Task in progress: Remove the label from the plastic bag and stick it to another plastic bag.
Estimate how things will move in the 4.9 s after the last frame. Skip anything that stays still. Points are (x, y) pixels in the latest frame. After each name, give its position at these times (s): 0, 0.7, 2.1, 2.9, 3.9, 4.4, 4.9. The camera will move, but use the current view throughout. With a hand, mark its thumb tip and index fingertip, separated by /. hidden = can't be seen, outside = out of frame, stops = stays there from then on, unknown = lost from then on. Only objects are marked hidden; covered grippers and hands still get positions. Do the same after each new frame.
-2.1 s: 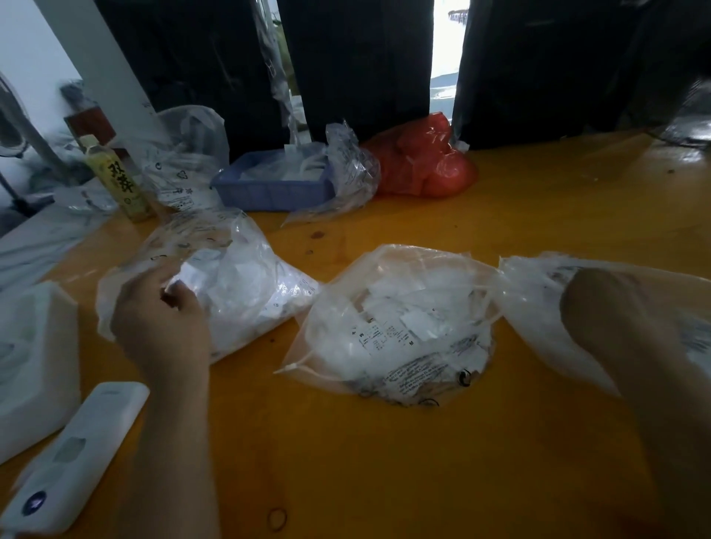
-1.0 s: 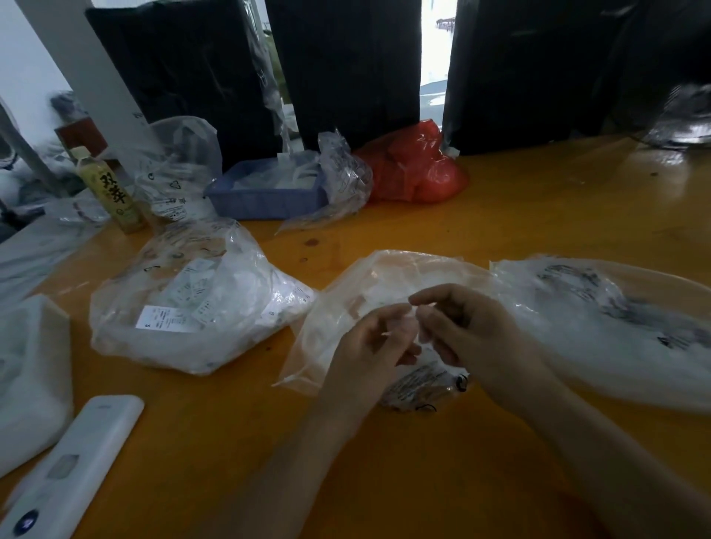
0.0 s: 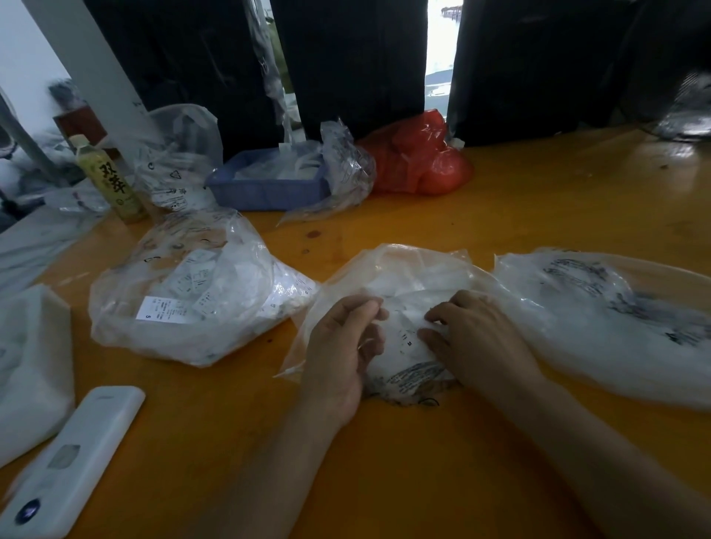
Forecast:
small clear plastic bag: (380, 317) (394, 322) hidden (402, 322) (406, 327) (404, 328) (404, 322)
white printed label: hidden (417, 312) (435, 329) (444, 293) (424, 318) (415, 324) (406, 319)
left hand: (375, 303)/(383, 302) (394, 313)/(405, 309) (197, 267)/(185, 254) (396, 311)/(402, 309) (408, 319)/(415, 312) (406, 320)/(411, 314) (408, 321)/(406, 307)
right hand: (419, 326)/(425, 308) (435, 288)/(429, 331) (421, 335)/(424, 314) (435, 296)/(433, 277) (434, 310)/(416, 301) (427, 310)/(424, 288) (425, 314)/(425, 309)

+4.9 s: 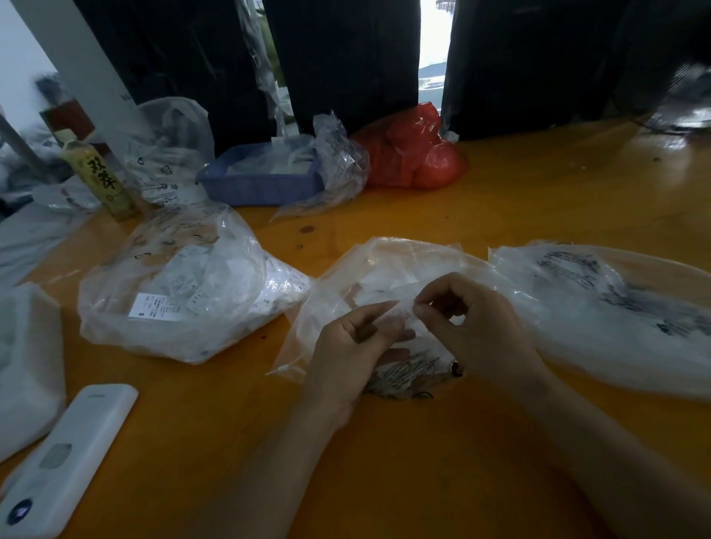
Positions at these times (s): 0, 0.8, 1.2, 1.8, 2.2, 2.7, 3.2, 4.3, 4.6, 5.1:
small clear plastic bag: (398, 316) (192, 286) hidden hidden hidden hidden hidden hidden hidden hidden
white printed label: (400, 312) (192, 286) hidden hidden hidden hidden hidden hidden hidden hidden
small clear plastic bag: hidden hidden hidden (408, 306) (388, 305) (371, 308) (380, 316) (393, 324) (403, 327) (388, 326)
white printed label: hidden hidden hidden hidden hidden hidden hidden (426, 298) (449, 287) (440, 291)
left hand: (401, 314)/(399, 301) (199, 291)/(197, 279) (193, 276)/(191, 254) (401, 305)/(402, 294) (381, 299)/(378, 298) (372, 296)/(374, 294) (391, 308)/(378, 302) (398, 320)/(392, 308) (394, 313)/(399, 302) (389, 309)/(385, 300)
right hand: (418, 308)/(418, 302) (572, 305)/(563, 319) (540, 241)/(533, 258) (412, 304)/(409, 291) (422, 294)/(417, 288) (420, 319)/(421, 306) (430, 307)/(433, 310) (433, 284)/(438, 268) (451, 275)/(450, 271) (445, 278)/(445, 272)

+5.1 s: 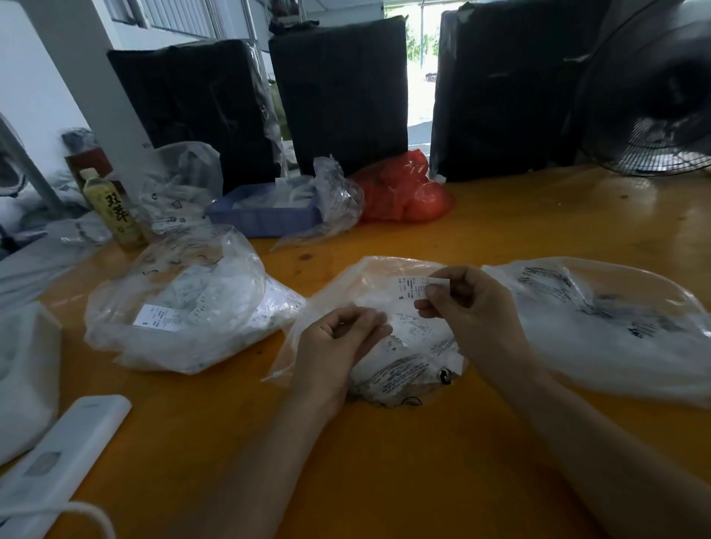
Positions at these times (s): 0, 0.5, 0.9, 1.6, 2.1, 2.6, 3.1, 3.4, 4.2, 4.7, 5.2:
small clear plastic bag: (375, 319) (387, 321) (386, 321) (391, 326) (211, 248) (187, 290) (167, 316) stops
white printed label: (422, 288) (415, 295) (403, 311) (393, 327) (214, 243) (187, 288) (165, 316) stops
small clear plastic bag: hidden hidden hidden hidden hidden hidden hidden (433, 272) (389, 322) (395, 312) (389, 320)
left hand: (378, 313)/(375, 309) (390, 320)/(390, 310) (384, 322)/(384, 307) (385, 316)/(380, 301) (194, 269)/(200, 252) (190, 297)/(194, 289) (327, 297)/(341, 286) (396, 304)/(403, 292) (378, 312)/(388, 323) (392, 305)/(395, 305) (377, 310)/(381, 310)
right hand: (430, 287)/(431, 282) (425, 291)/(424, 287) (418, 302)/(417, 299) (402, 315)/(400, 306) (500, 273)/(495, 285) (566, 302)/(560, 313) (560, 282)/(554, 301) (450, 268)/(446, 274) (403, 309)/(406, 294) (407, 300)/(409, 285) (400, 341)/(407, 318)

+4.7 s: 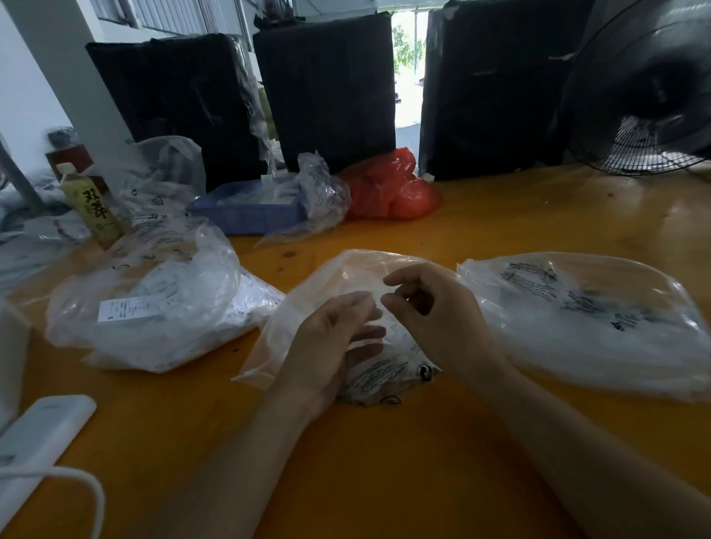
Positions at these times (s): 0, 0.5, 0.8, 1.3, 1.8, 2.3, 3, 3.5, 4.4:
small clear plastic bag: (372, 306) (367, 315) (360, 311) (358, 309) (363, 310) (365, 311) (370, 313) (374, 311) (374, 319)
white printed label: hidden hidden hidden (402, 277) (395, 289) (401, 287) (391, 310) (398, 298) (392, 313)
left hand: (370, 299)/(374, 299) (355, 305)/(360, 304) (354, 302)/(356, 294) (348, 299)/(353, 299) (355, 303)/(365, 302) (360, 304)/(369, 304) (367, 304)/(370, 296) (366, 303)/(370, 300) (370, 312)/(370, 304)
right hand: (385, 294)/(387, 277) (381, 337)/(389, 314) (382, 328)/(393, 308) (402, 273)/(400, 273) (405, 279)/(397, 270) (408, 282)/(399, 271) (393, 303)/(381, 297) (403, 289)/(393, 282) (388, 309)/(381, 282)

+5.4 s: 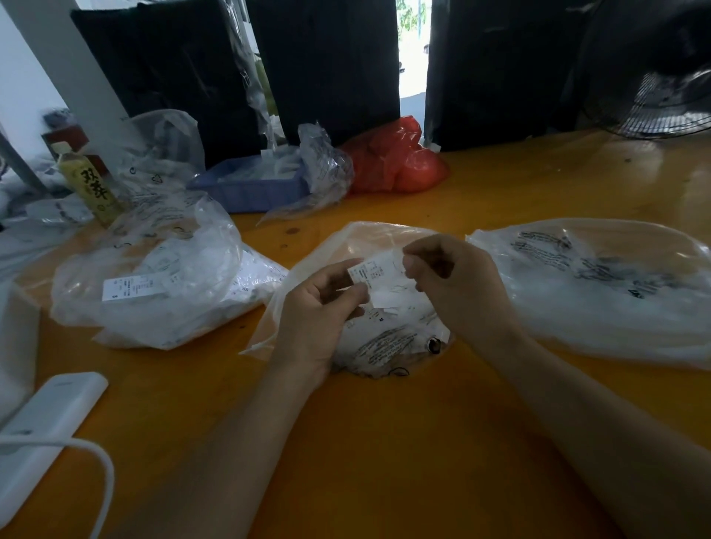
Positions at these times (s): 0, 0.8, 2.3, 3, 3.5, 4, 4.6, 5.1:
small clear plastic bag: (375, 270) (158, 253) (97, 485) stops
white printed label: (375, 269) (158, 253) (99, 477) stops
left hand: (364, 282)/(361, 256) (151, 265)/(148, 250) (371, 276)/(376, 276) (364, 272)/(370, 282) (374, 286)/(379, 283) (367, 285)/(365, 283) (355, 280)/(351, 275) (358, 277)/(360, 275)
right hand: (408, 255)/(404, 251) (549, 273)/(547, 287) (382, 269)/(383, 267) (374, 280)/(377, 273) (389, 261)/(386, 252) (379, 276)/(384, 287) (396, 271)/(392, 279) (386, 266)/(395, 271)

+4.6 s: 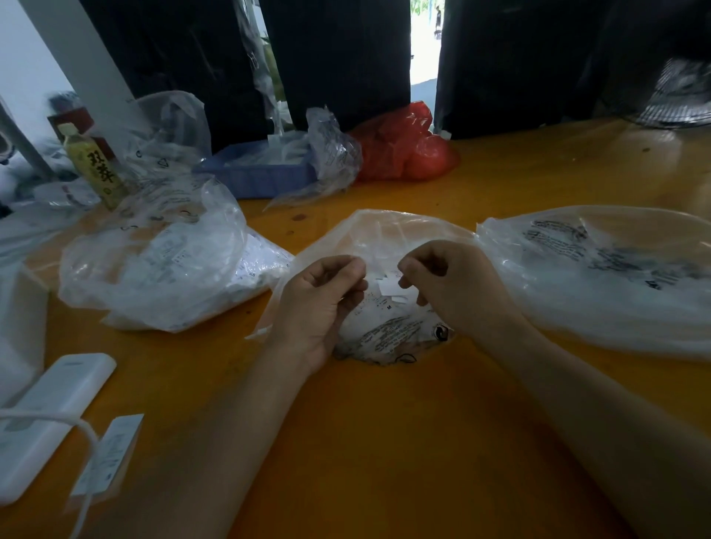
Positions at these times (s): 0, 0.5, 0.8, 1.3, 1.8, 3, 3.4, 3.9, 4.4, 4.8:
small clear plastic bag: (378, 272) (383, 264) (384, 266) (381, 264) (389, 264) (385, 268) (362, 263) (370, 266) (372, 267) (380, 269)
white printed label: hidden hidden hidden hidden hidden hidden hidden (401, 270) (424, 241) (418, 238)
left hand: (364, 266)/(360, 261) (367, 263)/(369, 261) (364, 263)/(369, 264) (365, 257)/(367, 253) (378, 275)/(376, 266) (365, 257)/(374, 258) (353, 262)/(351, 251) (357, 263)/(356, 253) (359, 263)/(362, 258) (368, 271)/(371, 258)
right hand: (405, 257)/(402, 266) (397, 252)/(406, 257) (401, 252)/(408, 255) (400, 249)/(404, 254) (404, 239)/(410, 244) (399, 247)/(404, 262) (405, 264)/(409, 263) (415, 252)/(416, 263) (433, 235)/(435, 246) (433, 227)/(423, 222)

